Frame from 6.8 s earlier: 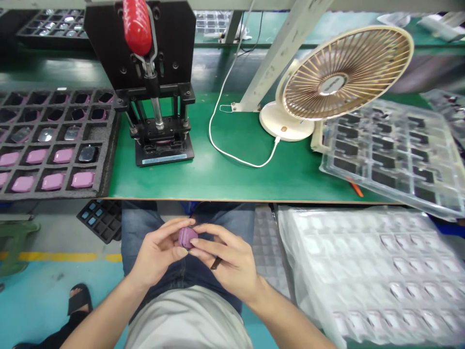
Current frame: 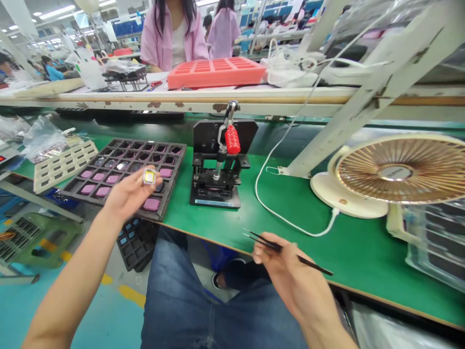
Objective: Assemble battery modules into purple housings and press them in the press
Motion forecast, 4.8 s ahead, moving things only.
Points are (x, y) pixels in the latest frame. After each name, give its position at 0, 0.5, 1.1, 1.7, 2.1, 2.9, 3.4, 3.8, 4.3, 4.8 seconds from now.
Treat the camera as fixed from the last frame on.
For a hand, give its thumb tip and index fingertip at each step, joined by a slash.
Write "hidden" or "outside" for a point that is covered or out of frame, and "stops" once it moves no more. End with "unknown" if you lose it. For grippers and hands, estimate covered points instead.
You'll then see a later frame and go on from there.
purple housing with battery: (150, 176) (204, 253) (207, 255) (208, 257) (210, 275) hidden hidden hidden (258, 291) (241, 288)
black tweezers: (288, 252) (249, 289) (251, 299) (328, 194) (290, 168) (395, 232) outside outside (278, 275) (274, 275)
white square liner ring: hidden hidden hidden (283, 178) (272, 170) (272, 177) stops
left hand: (142, 177)/(156, 169) (212, 249)/(213, 241) (211, 250)/(212, 237) (212, 250)/(216, 241) (207, 265)/(214, 255) unknown
right hand: (284, 244)/(262, 237) (218, 266)/(212, 257) (222, 270)/(216, 262) (301, 182)/(300, 179) (274, 166)/(276, 163) (414, 213)/(345, 216) outside outside (270, 276)/(271, 288) (258, 271)/(249, 269)

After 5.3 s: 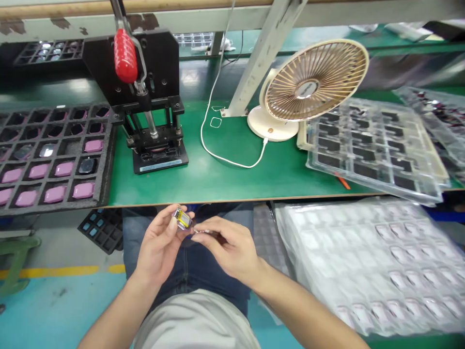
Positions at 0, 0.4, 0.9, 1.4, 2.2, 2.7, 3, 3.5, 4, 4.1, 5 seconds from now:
purple housing with battery: (182, 220) (182, 222) (181, 224) (184, 227) (189, 236) (198, 243) (221, 255) (243, 266) (201, 250) (200, 245) (193, 244)
purple back cover: hidden hidden hidden hidden hidden hidden (390, 334) (249, 253) (213, 242) (211, 246) (194, 242)
black tweezers: (207, 233) (196, 245) (197, 260) (197, 245) (205, 247) (407, 322) (399, 327) (274, 253) (246, 265) (242, 267) (210, 276)
left hand: (177, 219)/(177, 206) (178, 224)/(172, 206) (179, 231)/(175, 216) (181, 236)/(177, 219) (182, 236)/(181, 220) (199, 242)/(197, 229) (222, 251)/(217, 236) (251, 280)/(251, 258) (202, 258)/(202, 234) (201, 258)/(199, 233) (196, 256)/(191, 229)
right hand: (195, 236)/(193, 230) (189, 238)/(190, 237) (185, 243)/(193, 244) (186, 243)/(192, 235) (186, 251)/(193, 229) (392, 314)/(388, 317) (380, 329)/(389, 330) (254, 254)/(252, 256) (218, 252)/(215, 245) (216, 256)/(213, 249) (214, 256)/(196, 248)

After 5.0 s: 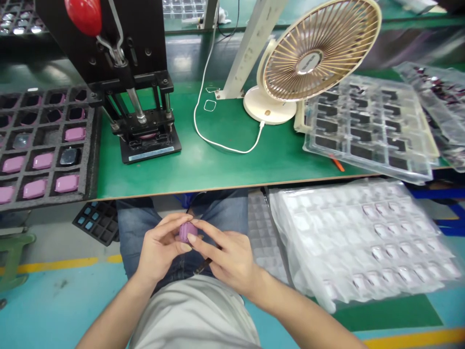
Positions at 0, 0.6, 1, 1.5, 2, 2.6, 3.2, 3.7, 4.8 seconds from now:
purple watch housing: (148, 138) (148, 138) (148, 138) (148, 138) (143, 134) (138, 130) (182, 145) (140, 164) hidden
purple housing with battery: (187, 234) (184, 231) (186, 225) (188, 231) (158, 163) (122, 167) (146, 133) hidden hidden
purple back cover: (188, 232) (184, 229) (187, 223) (188, 230) (158, 163) (121, 165) (146, 133) hidden hidden
black tweezers: (206, 264) (196, 247) (200, 234) (198, 210) hidden hidden hidden (159, 169) outside
red-handled press lever: (83, 14) (83, 14) (83, 14) (83, 14) (95, 27) (85, 4) stops
left hand: (191, 245)/(185, 218) (178, 230)/(176, 217) (180, 226)/(180, 212) (173, 230)/(189, 227) (160, 162)/(165, 158) (122, 170)/(126, 158) (139, 144)/(154, 132) (159, 150)/(153, 131) (152, 148)/(152, 131)
right hand: (209, 244)/(190, 237) (189, 239)/(191, 238) (188, 233)/(196, 238) (186, 220)/(198, 239) (85, 33)/outside (147, 133)/(142, 131) (182, 153)/(177, 139) (133, 176)/(127, 158) outside

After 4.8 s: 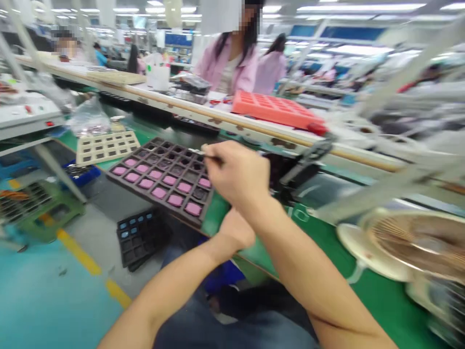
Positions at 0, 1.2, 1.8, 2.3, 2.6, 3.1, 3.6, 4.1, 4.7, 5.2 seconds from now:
purple housing with battery: (180, 170) (180, 170) (177, 168) (188, 162) (218, 213) (241, 262) (250, 263) (260, 270) (266, 273) (278, 288)
black tweezers: (207, 155) (371, 258) (323, 267) (321, 279) (296, 280) (288, 279) (285, 274) (287, 278) (371, 330) (336, 337)
white square liner ring: hidden hidden hidden (190, 162) (222, 213) (244, 262) (251, 263) (262, 269) (267, 272) (275, 286)
left hand: (263, 225)/(266, 214) (209, 197)/(212, 192) (180, 170)/(179, 168) (194, 163)/(190, 157) (225, 215)/(219, 202) (252, 263)/(240, 244) (259, 263)/(253, 255) (273, 270)/(265, 261) (278, 273)/(266, 261) (291, 289)/(277, 276)
right hand: (208, 152)/(209, 154) (348, 230)/(325, 236) (315, 258)/(295, 257) (307, 265)/(296, 257) (290, 272)/(281, 259) (285, 261)/(282, 251) (281, 258)/(280, 247) (284, 263)/(280, 248) (417, 332)/(328, 299) (293, 304)/(298, 295)

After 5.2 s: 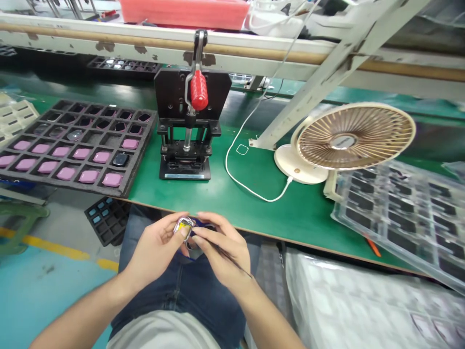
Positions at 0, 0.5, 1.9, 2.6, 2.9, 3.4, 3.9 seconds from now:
purple housing with battery: (184, 229) (186, 228) (187, 226) (187, 227) (186, 226) (187, 228) (186, 218)
black tweezers: (224, 254) (222, 257) (219, 257) (219, 261) (219, 260) (221, 267) (242, 249)
white square liner ring: (184, 228) (185, 227) (186, 226) (186, 226) (185, 226) (186, 227) (197, 218)
left hand: (193, 226)/(192, 217) (196, 227)/(195, 216) (194, 227)/(194, 214) (195, 227)/(195, 214) (193, 228)/(193, 214) (196, 229)/(196, 217) (187, 215)/(191, 211)
right hand: (198, 238)/(193, 231) (197, 239)/(192, 231) (197, 239)/(191, 233) (198, 240)/(193, 234) (198, 240)/(190, 234) (199, 243)/(192, 237) (215, 228)/(211, 224)

